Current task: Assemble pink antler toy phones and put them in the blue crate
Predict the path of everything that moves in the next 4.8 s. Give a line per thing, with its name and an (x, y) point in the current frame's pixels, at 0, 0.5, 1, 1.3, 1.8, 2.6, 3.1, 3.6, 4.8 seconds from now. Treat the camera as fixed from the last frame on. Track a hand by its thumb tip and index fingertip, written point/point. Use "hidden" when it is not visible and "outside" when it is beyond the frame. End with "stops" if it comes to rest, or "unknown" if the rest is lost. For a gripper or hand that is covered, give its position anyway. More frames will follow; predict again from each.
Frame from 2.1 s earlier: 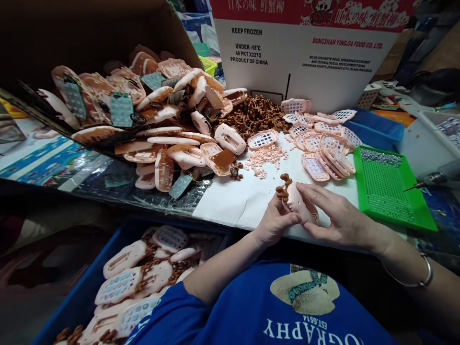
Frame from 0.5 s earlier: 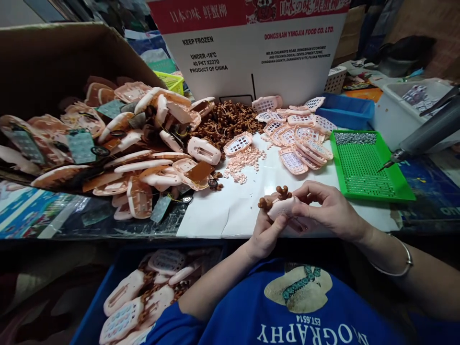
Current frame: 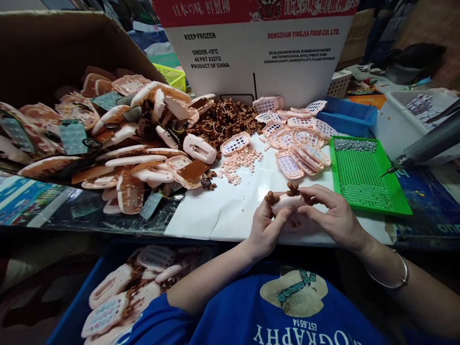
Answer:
pink antler toy phone: (289, 207) (301, 202) (304, 205) (296, 203) (282, 194) (286, 206) (299, 200) (310, 197) (322, 214)
gray electric screwdriver: (433, 143) (433, 143) (433, 143) (433, 143) (433, 143) (433, 143) (433, 143) (433, 143) outside
left hand: (291, 208)/(290, 196) (309, 206)/(303, 194) (304, 214)/(314, 194) (294, 192)/(296, 184) (273, 188)/(274, 175) (296, 214)/(291, 198) (312, 211)/(303, 188) (306, 220)/(306, 194) (333, 202)/(326, 198)
right hand: (297, 207)/(294, 194) (311, 199)/(307, 189) (302, 209)/(305, 192) (304, 199)/(313, 172) (293, 212)/(294, 200) (296, 208)/(295, 196) (312, 194)/(306, 184) (328, 192)/(321, 182) (394, 134)/(391, 129)

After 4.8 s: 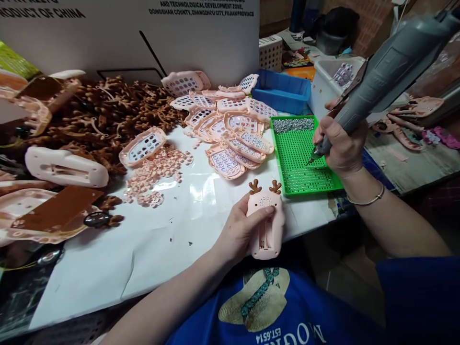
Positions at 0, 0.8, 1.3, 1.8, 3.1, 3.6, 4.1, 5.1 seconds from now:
pink antler toy phone: (265, 222) (266, 224) (266, 227) (266, 229) (269, 226) (268, 230) (269, 228) (252, 210)
gray electric screwdriver: (381, 81) (386, 108) hidden hidden (396, 108) hidden (330, 124) (392, 91)
left hand: (274, 207)/(270, 199) (273, 205)/(269, 198) (274, 205)/(270, 197) (276, 208)/(270, 198) (275, 212)/(268, 200) (273, 214)/(269, 198) (273, 211)/(268, 196) (259, 219)/(257, 194)
right hand: (320, 116)/(319, 108) (337, 117)/(344, 97) (295, 182)/(301, 140) unknown

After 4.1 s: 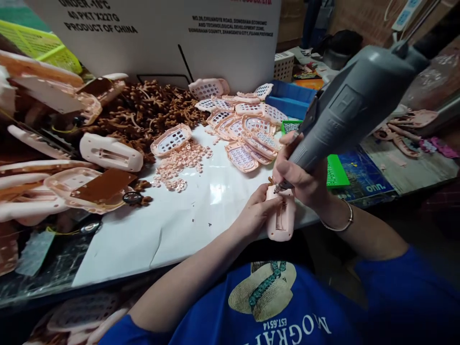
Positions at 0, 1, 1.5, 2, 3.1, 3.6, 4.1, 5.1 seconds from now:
pink antler toy phone: (280, 213) (267, 196) (259, 193) (261, 192) (265, 190) (264, 192) (261, 191) (202, 208)
gray electric screwdriver: (341, 113) (386, 99) (359, 146) hidden (389, 98) (347, 158) (343, 170) (326, 163)
left hand: (285, 197)/(280, 187) (274, 202)/(270, 183) (266, 194)/(261, 180) (269, 194)/(263, 179) (269, 191)/(267, 180) (271, 192)/(267, 180) (266, 185)/(264, 180) (192, 205)/(210, 203)
right hand: (282, 162)/(288, 140) (339, 119)/(351, 113) (296, 175)/(307, 144) unknown

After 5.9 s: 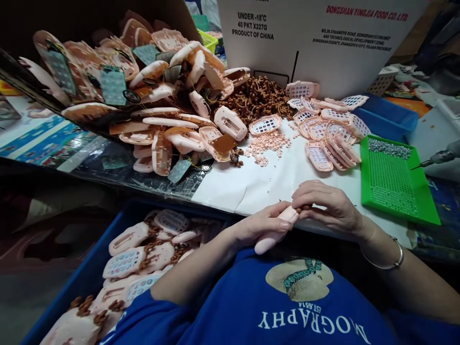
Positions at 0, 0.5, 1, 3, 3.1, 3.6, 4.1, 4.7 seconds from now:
pink antler toy phone: (277, 229) (292, 236) (302, 238) hidden hidden hidden hidden hidden
pink phone back shell: (217, 144) (217, 144) (217, 144) (217, 144) (217, 144) (217, 144) (218, 142) (288, 175)
brown and green circuit board: (224, 145) (224, 145) (224, 145) (224, 145) (224, 145) (224, 145) (225, 141) (293, 170)
left hand: (292, 225)/(301, 216) (313, 241)/(316, 230) (308, 249)/(314, 236) (153, 236)/(155, 235) (160, 228)/(165, 231) (207, 133)/(211, 128) (204, 129)/(206, 129) (269, 157)/(274, 155)
right hand: (301, 217)/(292, 208) (311, 210)/(309, 213) (311, 235)/(314, 235) (301, 219)/(301, 215) (298, 220)/(297, 216) (295, 219)/(291, 219) (297, 217)/(293, 219) (308, 202)/(300, 194)

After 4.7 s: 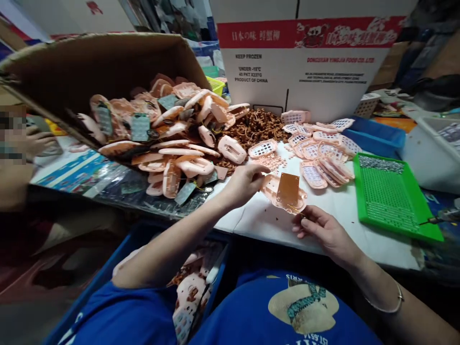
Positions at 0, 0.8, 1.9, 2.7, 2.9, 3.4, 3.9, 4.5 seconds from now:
pink phone back shell: (283, 194) (307, 225) (307, 225) (302, 220) (303, 221) (318, 226) stops
brown and green circuit board: (288, 189) (307, 222) (298, 218) (301, 215) (318, 217) (341, 210) (346, 221) (342, 219)
left hand: (265, 178)/(270, 176) (297, 216)/(324, 220) (297, 228)/(302, 202) (311, 225)/(310, 188) (322, 236)/(307, 183) (323, 220)/(314, 214) (317, 225)/(311, 225) (320, 226)/(316, 226)
right hand: (302, 219)/(296, 212) (345, 245)/(336, 235) (322, 222)/(317, 223) (311, 226)/(310, 213) (322, 216)/(318, 214) (343, 214)/(344, 215) (347, 222)/(345, 220) (344, 220)/(344, 215)

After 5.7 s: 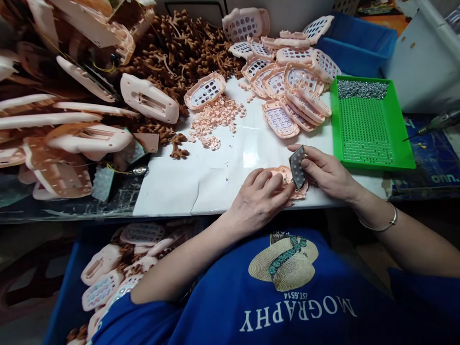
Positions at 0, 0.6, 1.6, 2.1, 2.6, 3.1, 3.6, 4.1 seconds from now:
brown and green circuit board: (298, 167) (291, 169) (285, 179) (285, 179) (286, 176) stops
left hand: (288, 201)/(291, 187) (289, 200)/(289, 189) (288, 200)/(290, 191) (287, 199)/(297, 188) (288, 199)/(301, 186) (287, 198)/(301, 186) stops
right hand: (299, 161)/(287, 149) (293, 162)/(278, 148) (282, 173)/(265, 161) (281, 172)/(264, 162) (281, 170)/(265, 162) (286, 166)/(272, 160) stops

